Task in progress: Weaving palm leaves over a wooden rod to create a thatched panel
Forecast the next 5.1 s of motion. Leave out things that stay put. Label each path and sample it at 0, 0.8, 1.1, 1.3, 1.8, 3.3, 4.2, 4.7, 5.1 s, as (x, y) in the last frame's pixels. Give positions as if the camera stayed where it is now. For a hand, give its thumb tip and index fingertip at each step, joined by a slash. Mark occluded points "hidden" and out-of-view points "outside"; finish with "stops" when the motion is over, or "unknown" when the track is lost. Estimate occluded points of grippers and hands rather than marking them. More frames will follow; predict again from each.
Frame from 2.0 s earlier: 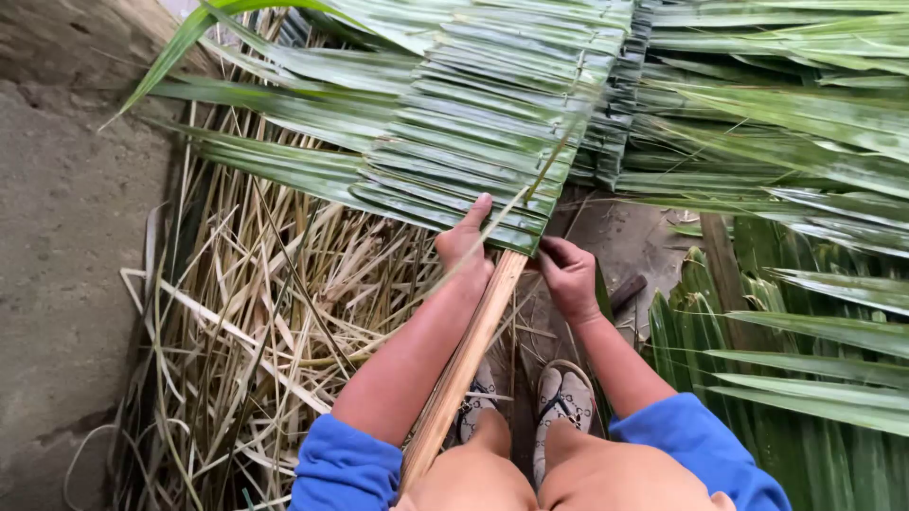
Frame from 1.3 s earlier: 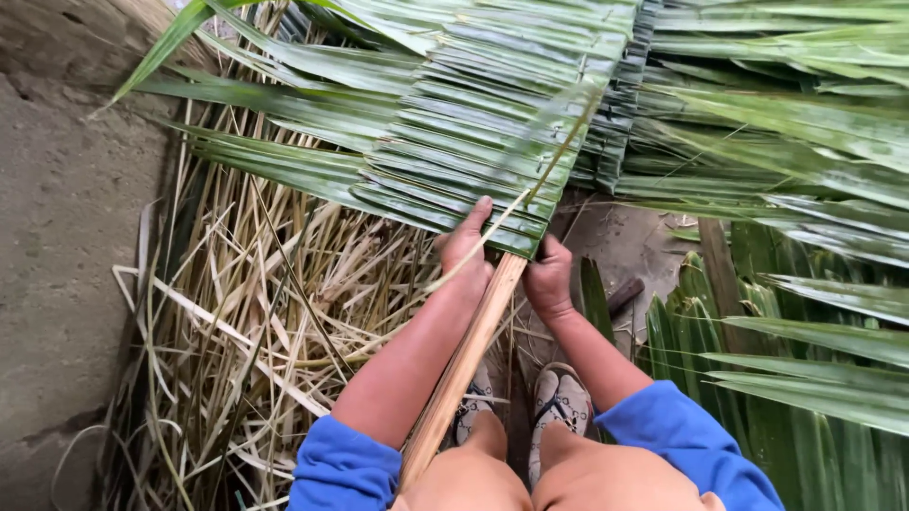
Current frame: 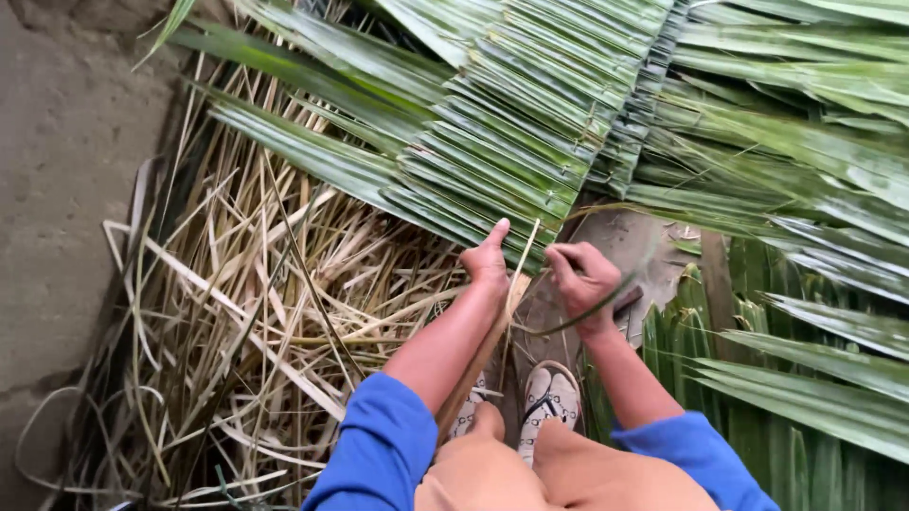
thatched palm panel on wooden rod: (518, 135) (532, 127) (529, 123) (518, 124) (518, 129) (528, 126) (570, 148) stops
thin green stitching strip: (604, 302) (663, 364) (793, 261) (690, 196) (633, 175) (478, 313) (646, 150) stops
pair of long green palm leaves: hidden hidden hidden hidden hidden hidden (733, 455) (733, 423) (736, 436)
left hand: (504, 219)/(488, 238) (512, 214)/(496, 239) (518, 226)/(502, 239) (519, 224)/(502, 232) (524, 210)/(508, 224) (541, 202)/(519, 220) (499, 306)/(493, 291) (437, 312)/(441, 295) (574, 396)/(572, 359)
right hand: (546, 252)/(550, 250) outside (837, 121)/(804, 117) (593, 159)/(598, 147) (549, 183)/(553, 181) (488, 326)/(499, 346) (667, 416)/(697, 402) (723, 426)/(748, 418) (725, 442)/(733, 420)

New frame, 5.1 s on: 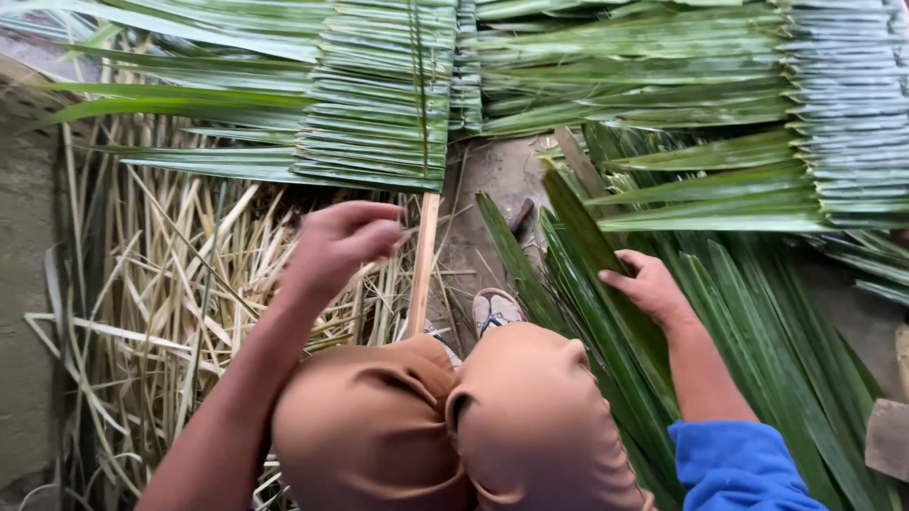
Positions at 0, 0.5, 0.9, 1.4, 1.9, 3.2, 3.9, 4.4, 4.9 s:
pair of long green palm leaves: (604, 270) (531, 265) (549, 265) (548, 256) (538, 256) (445, 223) (445, 221) (444, 219) (454, 220)
left hand: (399, 229)/(396, 211) (536, 257)/(520, 222) (528, 259)/(518, 228) (536, 242)/(524, 218) (538, 238)/(523, 222) (339, 216)/(332, 227) (338, 209)/(332, 222) (412, 218)/(407, 233) (413, 224)/(408, 240)
right hand: (603, 281)/(606, 264) (549, 281)/(554, 261) (591, 272)/(590, 275) (588, 273)/(593, 278) (572, 270)/(580, 273) (442, 222)/(435, 212) (438, 219)/(432, 208) (434, 215)/(430, 207) (423, 213)/(432, 216)

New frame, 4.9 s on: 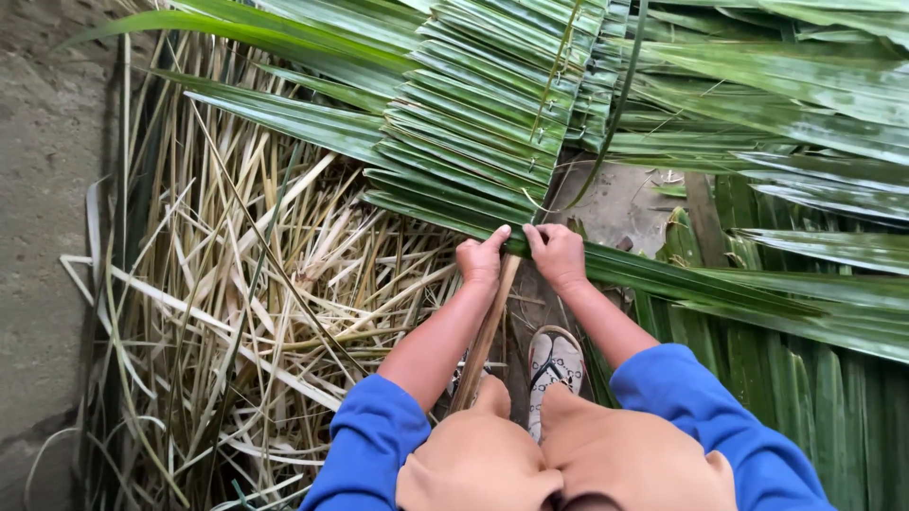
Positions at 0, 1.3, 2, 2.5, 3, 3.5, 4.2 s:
pair of long green palm leaves: (561, 248) (465, 219) (449, 214) (443, 211) (445, 218) (446, 217) (429, 222)
pale dry leaf strip: hidden hidden (368, 244) (152, 262) (333, 212) stops
left hand: (506, 233)/(492, 245) (444, 204)/(431, 211) (431, 187)/(418, 198) (128, 188)/(193, 195) (458, 207)/(451, 214) (435, 189)/(423, 199) (435, 203)/(422, 217)

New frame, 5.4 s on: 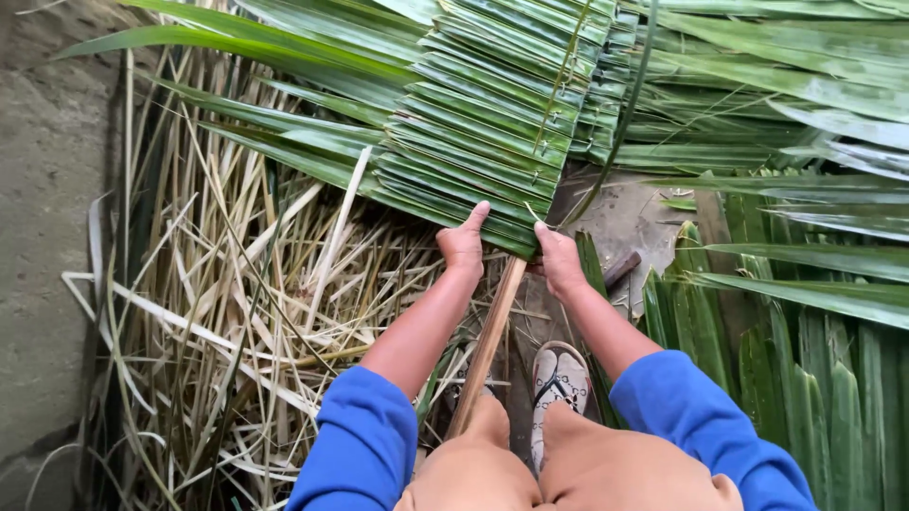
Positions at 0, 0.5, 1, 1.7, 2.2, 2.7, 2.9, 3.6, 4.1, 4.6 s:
thatched palm panel on wooden rod: (494, 125) (492, 113) (492, 116) (491, 121) (490, 122) (488, 114) (478, 119) (484, 85) (486, 94) (486, 94)
thin green stitching strip: (639, 82) (638, 81) (654, 100) (725, 192) (596, 94) (611, 137) (611, 137) (611, 137) outside outside
pair of long green palm leaves: (447, 216) (441, 202) (445, 211) (440, 205) (444, 208) (447, 211) (440, 205) (431, 186) stops
left hand: (488, 198)/(471, 211) (486, 193)/(469, 208) (485, 193)/(469, 209) (485, 192)/(467, 208) (483, 193)/(466, 208) (495, 209)/(480, 227) (500, 207)/(487, 218) (490, 173)/(474, 179) (490, 173)/(474, 193) (491, 172)/(475, 193)
right hand: (538, 222)/(533, 230) (553, 144)/(556, 135) (556, 156)/(561, 167) (530, 208)/(528, 206) (524, 214)/(530, 217) (525, 221)/(535, 222) (527, 215)/(530, 219) (519, 246)/(523, 229) (515, 231)/(514, 214) (500, 226)/(505, 213)

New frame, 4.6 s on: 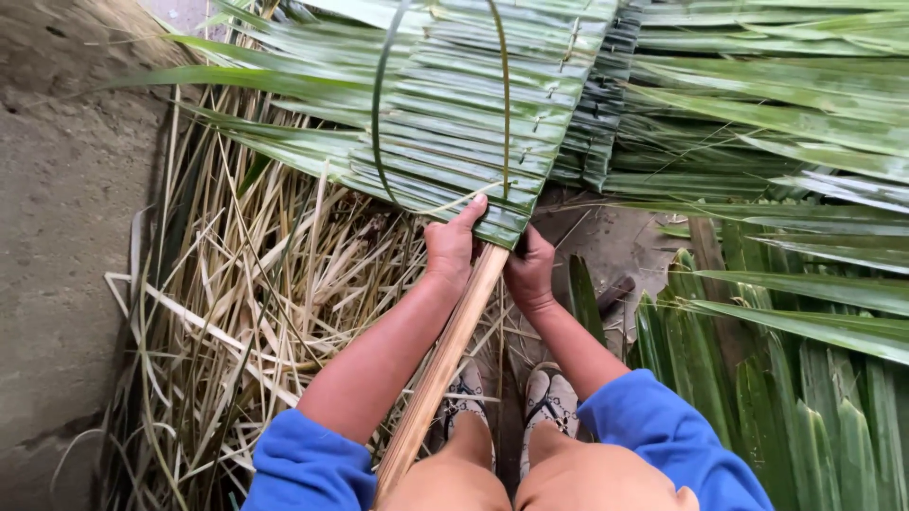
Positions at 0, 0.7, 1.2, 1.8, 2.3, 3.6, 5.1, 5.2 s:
thatched palm panel on wooden rod: (480, 121) (478, 130) (479, 131) (481, 131) (473, 136) (471, 138) (481, 108) (483, 110)
thin green stitching strip: (494, 21) (506, 143) (545, 178) (639, 307) (578, 187) (519, 158) (616, 134) (616, 134)
pair of long green palm leaves: (433, 206) (426, 223) (431, 229) stops
left hand: (485, 192)/(471, 213) (487, 223)/(473, 236) (492, 229)/(478, 247) (491, 233)/(486, 247) (495, 227)/(485, 237) (502, 237)/(491, 249) (470, 351)/(472, 363) (483, 355)/(478, 352)
right hand: (495, 244)/(499, 232) (491, 241)/(495, 237) (500, 245)/(500, 244) (739, 395)/(644, 346) (536, 166)/(536, 162) (480, 296)/(486, 275) (502, 285)/(494, 280) (509, 298)/(507, 272)

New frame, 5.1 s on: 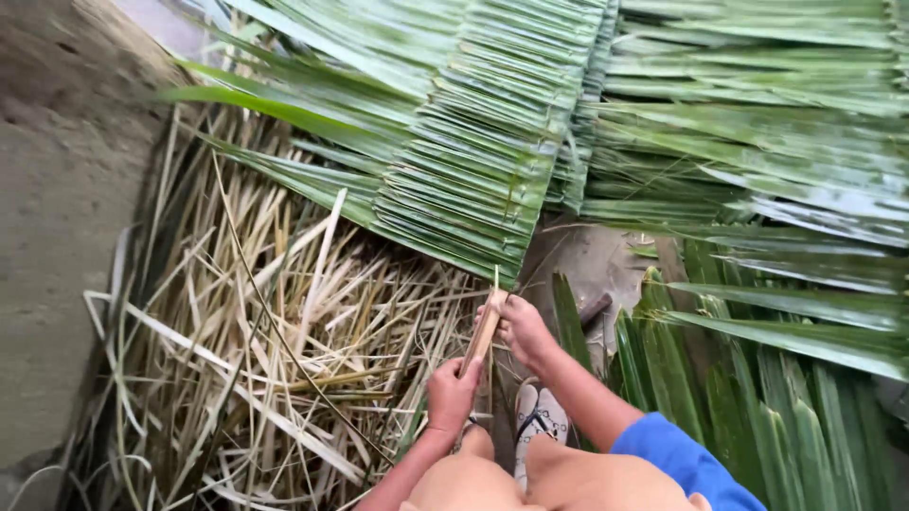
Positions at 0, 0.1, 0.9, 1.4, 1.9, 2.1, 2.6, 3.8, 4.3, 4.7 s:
thatched palm panel on wooden rod: (490, 142) (494, 144) (640, 122) stops
pair of long green palm leaves: (440, 250) (445, 248) (524, 260) stops
left hand: (474, 364)/(476, 376) (487, 366)/(481, 364) (485, 393)/(472, 363) (438, 396)/(429, 369) outside (490, 425)/(484, 397) (513, 489)/(519, 422) (617, 497)/(625, 451) (612, 489)/(617, 438) (615, 480)/(625, 428)

